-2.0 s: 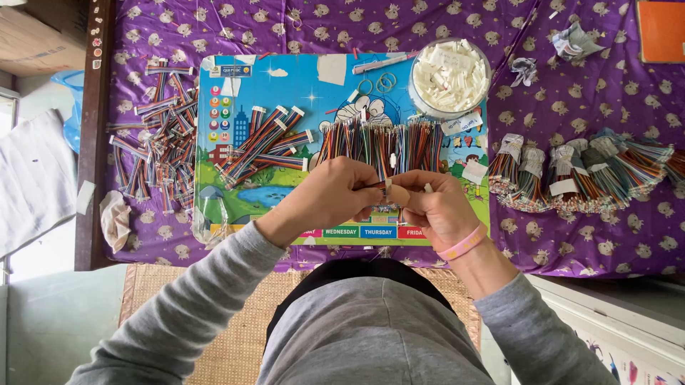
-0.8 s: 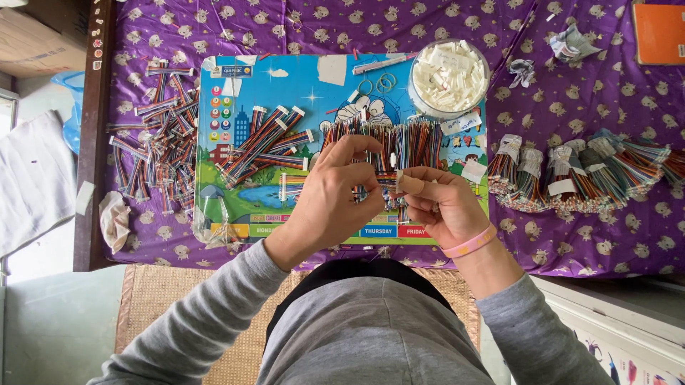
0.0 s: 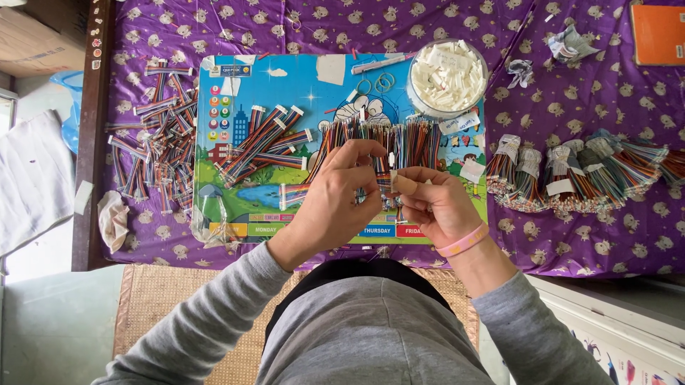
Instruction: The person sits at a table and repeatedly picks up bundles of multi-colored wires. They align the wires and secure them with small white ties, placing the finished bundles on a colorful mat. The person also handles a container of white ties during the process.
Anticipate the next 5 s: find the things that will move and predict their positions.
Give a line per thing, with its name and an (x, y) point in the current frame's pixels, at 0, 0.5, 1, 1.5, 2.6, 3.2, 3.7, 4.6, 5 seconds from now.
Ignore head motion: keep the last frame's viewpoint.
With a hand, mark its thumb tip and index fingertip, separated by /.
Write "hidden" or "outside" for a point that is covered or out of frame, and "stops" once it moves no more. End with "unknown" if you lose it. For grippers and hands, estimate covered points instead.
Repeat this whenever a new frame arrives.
multi-colored wire bundle: (338, 189) (265, 144) (259, 143) stops
multi-colored wire bundle: hidden hidden (372, 169) (374, 155) (360, 162) (368, 195) (371, 205) stops
left hand: (371, 191)/(367, 201) (309, 145)/(309, 149) (376, 185)/(356, 185) (369, 166)/(371, 179) (349, 108)/(361, 114) (395, 167)/(395, 176) (399, 174)/(396, 184) (395, 178)/(393, 183) (393, 178)/(390, 186)
right hand: (397, 184)/(391, 177) (404, 170)/(398, 185) (378, 205)/(381, 198) (388, 190)/(381, 193) (386, 215)/(376, 218) (394, 143)/(386, 150) (396, 146)/(388, 154) (394, 139)/(411, 187) (399, 140)/(420, 194)

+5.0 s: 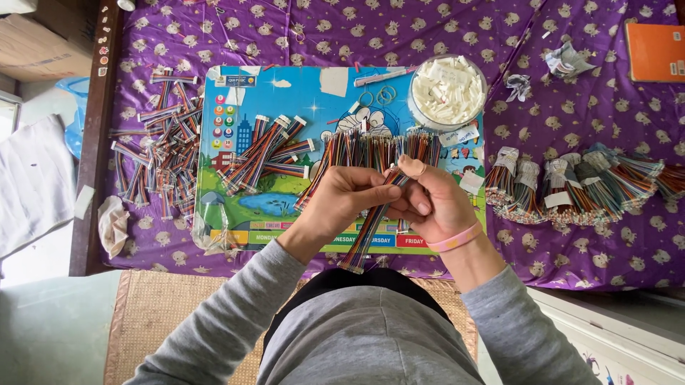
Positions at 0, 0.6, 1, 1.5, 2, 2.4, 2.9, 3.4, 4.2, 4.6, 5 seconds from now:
multi-colored wire bundle: (374, 219) (357, 208) (354, 214) (347, 214) (350, 220) (341, 222) (340, 220) (339, 217) (338, 220) stops
small white connector: hidden hidden (409, 188) (399, 193) (397, 191) (397, 197) (399, 199) (398, 199) (396, 201) stops
left hand: (396, 190)/(393, 198) (386, 171)/(389, 176) (392, 189)/(395, 194) (383, 188)/(387, 196) (387, 200)/(389, 207) (386, 213)/(387, 219) (387, 211)/(388, 216) (387, 209)/(388, 214) (385, 214)/(385, 219) (385, 218)/(386, 223) (387, 219)/(387, 224)
right hand: (401, 154)/(421, 207) (431, 151)/(403, 159) (405, 187)/(395, 173) (405, 178)/(388, 170) (402, 196)/(387, 182) (404, 199)/(395, 189) (408, 200)/(397, 189) (408, 201)/(396, 187) (401, 205)/(391, 192) stops

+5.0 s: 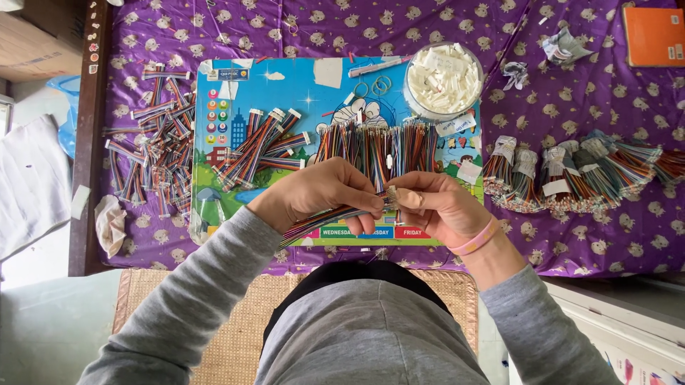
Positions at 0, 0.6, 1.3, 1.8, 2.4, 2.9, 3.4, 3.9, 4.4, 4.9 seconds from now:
multi-colored wire bundle: (335, 215) (335, 217) (339, 216) (338, 215) (348, 211) (355, 218) (349, 221) (337, 223) stops
left hand: (385, 209)/(385, 214) (381, 211)/(382, 216) (388, 209)/(390, 212) (387, 211)/(387, 214) (392, 192)/(395, 198) (397, 201)/(400, 206) (390, 203)/(392, 206) (384, 220)/(386, 219) stops
right hand: (401, 199)/(390, 186) (399, 201)/(388, 189) (403, 199)/(393, 183) (409, 201)/(397, 185) (408, 187)/(397, 179) (407, 180)/(398, 179) (408, 198)/(394, 169) (419, 204)/(403, 193) (417, 202)/(400, 190) (409, 207)/(396, 193)

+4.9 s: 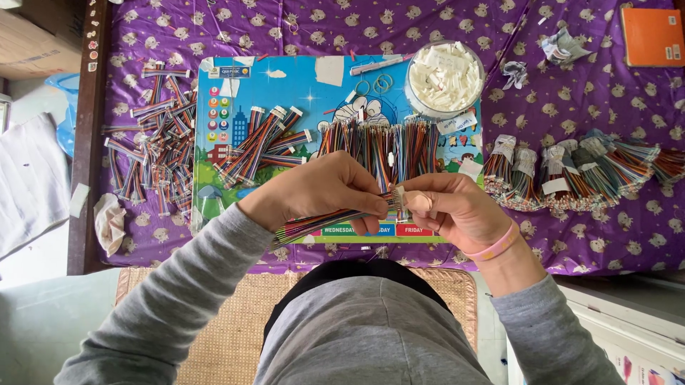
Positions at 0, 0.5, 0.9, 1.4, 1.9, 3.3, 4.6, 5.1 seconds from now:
multi-colored wire bundle: (336, 217) (337, 215) (338, 215) (335, 214) (336, 213) (333, 203) (213, 130) (213, 130)
small white connector: (400, 198) (401, 198) (401, 198) (398, 199) (395, 195) (387, 193) (249, 128) (249, 128)
left hand: (386, 211)/(387, 217) (389, 209)/(389, 211) (390, 214)/(390, 213) (389, 212)/(387, 214) (386, 200)/(386, 209) (378, 193)/(376, 209) (391, 199)/(387, 199) (388, 200)/(386, 203)
right hand: (412, 203)/(399, 189) (411, 201)/(399, 187) (411, 202)/(398, 187) (408, 206)/(399, 192) (400, 196)/(397, 188) (393, 198)/(390, 188) (416, 182)/(419, 195) (399, 193)/(415, 196)

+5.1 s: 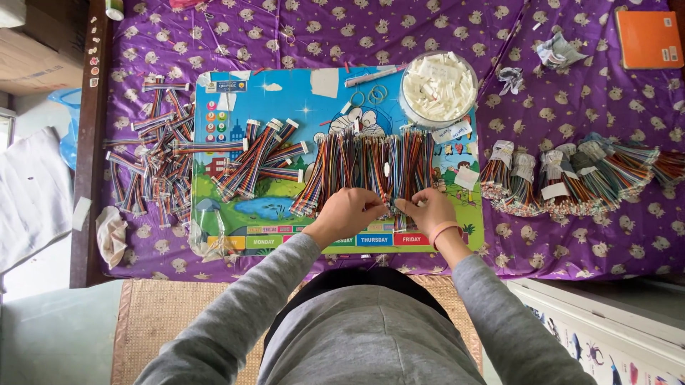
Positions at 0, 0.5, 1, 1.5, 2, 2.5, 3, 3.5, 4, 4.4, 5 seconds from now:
multi-colored wire bundle: (394, 175) (395, 168) (382, 137) (364, 144) (361, 162) (365, 190) (366, 207) (369, 209) (364, 211) (361, 206) (352, 216)
left hand: (383, 210)/(381, 212) (386, 176)/(401, 183) (391, 179)/(391, 192) (373, 136)/(383, 148) (367, 119)/(373, 132) (391, 158)/(394, 169) (394, 184)/(395, 191) (396, 186)/(395, 194) (389, 183)/(388, 192) (386, 175)/(389, 184) (383, 199)/(384, 205)
right hand: (394, 202)/(411, 204) (399, 203)/(389, 196) (390, 192)/(383, 200) (383, 195)/(379, 209) (387, 219)/(377, 223) (404, 192)/(407, 211) (392, 158)/(392, 175) (390, 155)/(387, 167) (391, 151)/(382, 180) (396, 155)/(385, 167) (397, 197)/(386, 183)

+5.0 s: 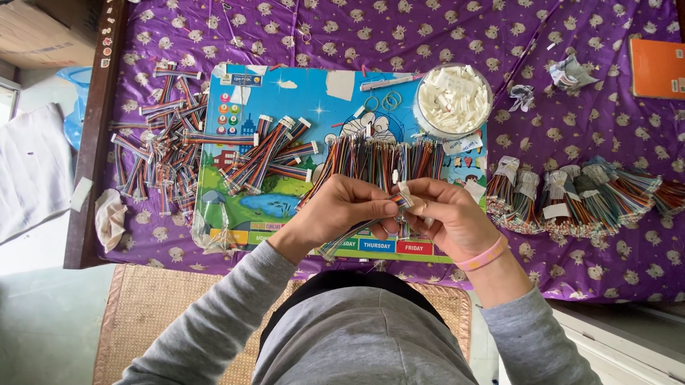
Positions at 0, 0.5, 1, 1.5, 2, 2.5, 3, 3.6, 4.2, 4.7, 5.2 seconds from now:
multi-colored wire bundle: (362, 222) (353, 224) (345, 222) (345, 219) (346, 220) (344, 221) (343, 226) (343, 233) (349, 218) (311, 175) (267, 145)
small white connector: (406, 195) (409, 206) (409, 208) (409, 207) (409, 209) (408, 213) (403, 212) (402, 212) (401, 209) (354, 161) (301, 134)
left hand: (398, 210)/(398, 216) (396, 217)/(400, 220) (394, 219)/(395, 220) (394, 215)/(395, 219) (393, 216)/(396, 219) (394, 219)/(395, 224) (387, 220)/(386, 231) (387, 219)/(391, 238) (392, 212)/(386, 231) (349, 172)/(348, 177) (358, 172)/(360, 167)
right hand: (408, 207)/(399, 193) (414, 209)/(402, 200) (419, 213)/(408, 201) (420, 211)/(406, 199) (421, 210)/(407, 197) (420, 217)/(409, 203) (410, 216)/(403, 206) (405, 216)/(401, 208) (403, 212)/(399, 207) (428, 183)/(424, 183) (418, 215)/(420, 216)

